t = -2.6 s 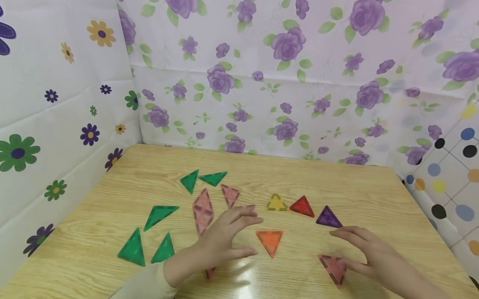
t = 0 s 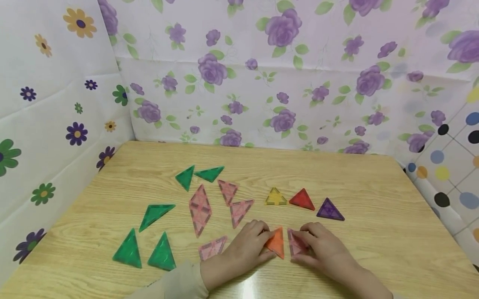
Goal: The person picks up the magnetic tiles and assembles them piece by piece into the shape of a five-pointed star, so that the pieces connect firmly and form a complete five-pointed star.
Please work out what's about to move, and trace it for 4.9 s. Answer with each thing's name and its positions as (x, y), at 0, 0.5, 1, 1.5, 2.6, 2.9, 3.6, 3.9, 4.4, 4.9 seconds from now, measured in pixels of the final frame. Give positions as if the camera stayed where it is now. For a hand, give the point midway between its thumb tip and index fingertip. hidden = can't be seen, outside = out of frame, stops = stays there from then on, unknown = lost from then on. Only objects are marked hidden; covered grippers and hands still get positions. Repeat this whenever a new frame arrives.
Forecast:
orange triangle tile: (276, 243) (277, 244) (276, 247) (276, 246) (278, 242) (281, 236) (284, 235) (284, 236) (284, 235) (279, 239)
purple triangle tile: (329, 211) (329, 211) (329, 211) (329, 211) (326, 220) (320, 226) (312, 236) (306, 240) stops
left hand: (273, 240) (273, 241) (278, 246) (280, 246) (280, 245) (279, 245) (281, 242) (282, 240) (282, 241) (281, 237)
right hand: (287, 242) (282, 243) (295, 225) (322, 207) (316, 219) (311, 225) (303, 237) (299, 240) (298, 240) (306, 208)

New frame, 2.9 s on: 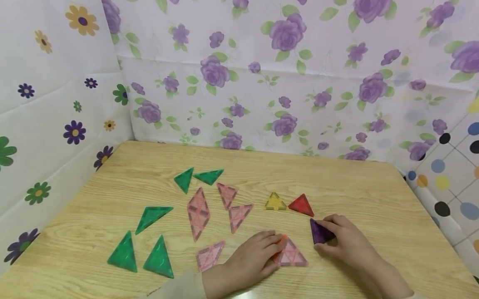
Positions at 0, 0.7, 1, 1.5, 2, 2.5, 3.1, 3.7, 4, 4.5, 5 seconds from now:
orange triangle tile: (281, 242) (283, 242) (283, 243) (283, 242) (278, 245) (276, 240) (271, 233) stops
purple triangle tile: (320, 233) (312, 243) (306, 247) (304, 247) (307, 249) stops
red triangle tile: (301, 205) (301, 205) (301, 205) (301, 205) (301, 205) (300, 204) (309, 212) (310, 217) (308, 217) (307, 223) (305, 234)
left hand: (278, 251) (280, 248) (281, 247) (281, 247) (281, 243) (289, 256) stops
right hand: (311, 231) (303, 243) (298, 246) (297, 246) (306, 214) (297, 202) (303, 211) (301, 218) (299, 216) (300, 223) (300, 233)

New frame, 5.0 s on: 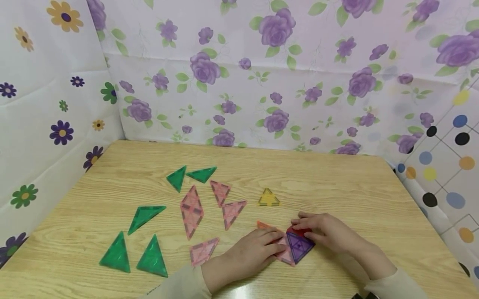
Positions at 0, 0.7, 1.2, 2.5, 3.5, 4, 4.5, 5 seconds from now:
orange triangle tile: (264, 227) (262, 230) (271, 237) stops
yellow triangle tile: (269, 199) (269, 199) (269, 199) (269, 201) (271, 222) stops
left hand: (279, 250) (281, 250) (276, 233) (265, 200) (267, 219) (263, 230) (265, 230) (267, 234)

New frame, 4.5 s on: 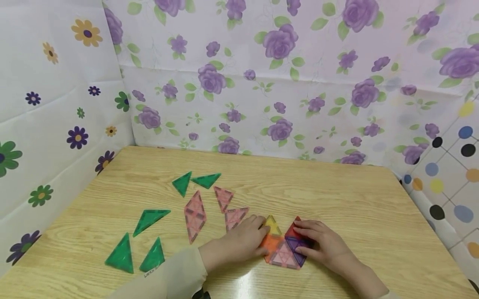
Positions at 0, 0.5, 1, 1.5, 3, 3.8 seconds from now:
orange triangle tile: (272, 245) (272, 245) (274, 242) (275, 240) (284, 229) (279, 230)
pink equilateral triangle tile: (284, 257) (285, 257) (289, 252) (289, 251) (299, 237) (293, 240)
purple triangle tile: (297, 248) (298, 248) (301, 244) (301, 242) (309, 231) hidden
red triangle tile: (296, 230) (295, 230) (297, 226) (297, 224) (305, 214) (308, 210)
yellow triangle tile: (272, 227) (272, 227) (275, 223) (275, 222) (283, 211) (280, 211)
left hand: (267, 236) (268, 241) (271, 241) (273, 239) (279, 226) (224, 203)
right hand: (291, 236) (290, 236) (291, 230) (293, 228) (300, 215) (271, 216)

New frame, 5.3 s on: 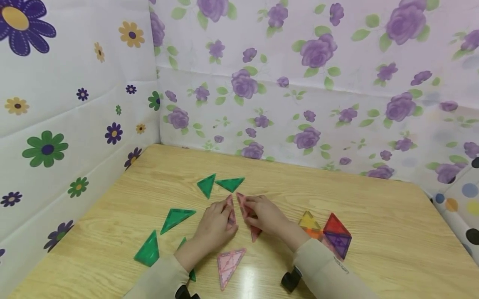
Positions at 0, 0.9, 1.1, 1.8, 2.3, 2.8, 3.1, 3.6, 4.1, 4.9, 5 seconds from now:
pink right triangle tile: (231, 221) (230, 223) (230, 223) (234, 240) (236, 252) (252, 262) (264, 271) (274, 278) (276, 281) (273, 284) (273, 285)
pink right triangle tile: (228, 264) (228, 264) (228, 264) (228, 264) (232, 286) (229, 293) (229, 295) (233, 292) (245, 288) (260, 285) (260, 285)
left hand: (232, 212) (228, 220) (226, 222) (232, 235) (237, 243) (236, 252) (234, 279) (235, 289) (248, 291) (262, 287) (262, 287)
right hand: (242, 208) (234, 212) (235, 212) (240, 216) (236, 244) (255, 258) (266, 267) (276, 274) (277, 281) (271, 284) (271, 284)

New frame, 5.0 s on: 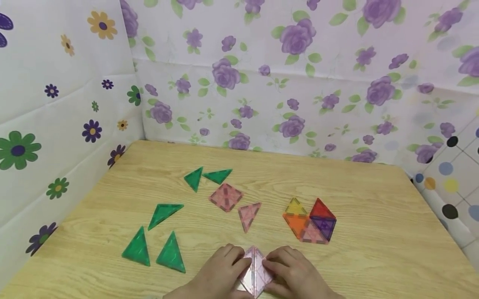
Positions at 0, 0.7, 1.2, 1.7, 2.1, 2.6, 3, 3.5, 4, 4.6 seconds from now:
pink right triangle tile: (260, 272) (261, 272) (261, 272) (260, 273) (259, 279) (257, 285) (255, 290) stops
green right triangle tile: (163, 213) (163, 213) (169, 211) (169, 210) (184, 215) (203, 218) (213, 225) (217, 238) (219, 239) (215, 243)
green right triangle tile: (171, 254) (171, 254) (171, 258) (172, 258) (195, 260) (210, 252) (220, 247) (218, 251) (221, 254) (219, 255)
left hand: (250, 274) (218, 231) (177, 228) (176, 234) (195, 237) (213, 235) (219, 240) (221, 249) (224, 251) (190, 234)
right hand: (259, 271) (262, 266) (263, 264) (259, 244) (246, 245) (218, 265) (229, 252) (223, 258) (226, 261) (230, 250)

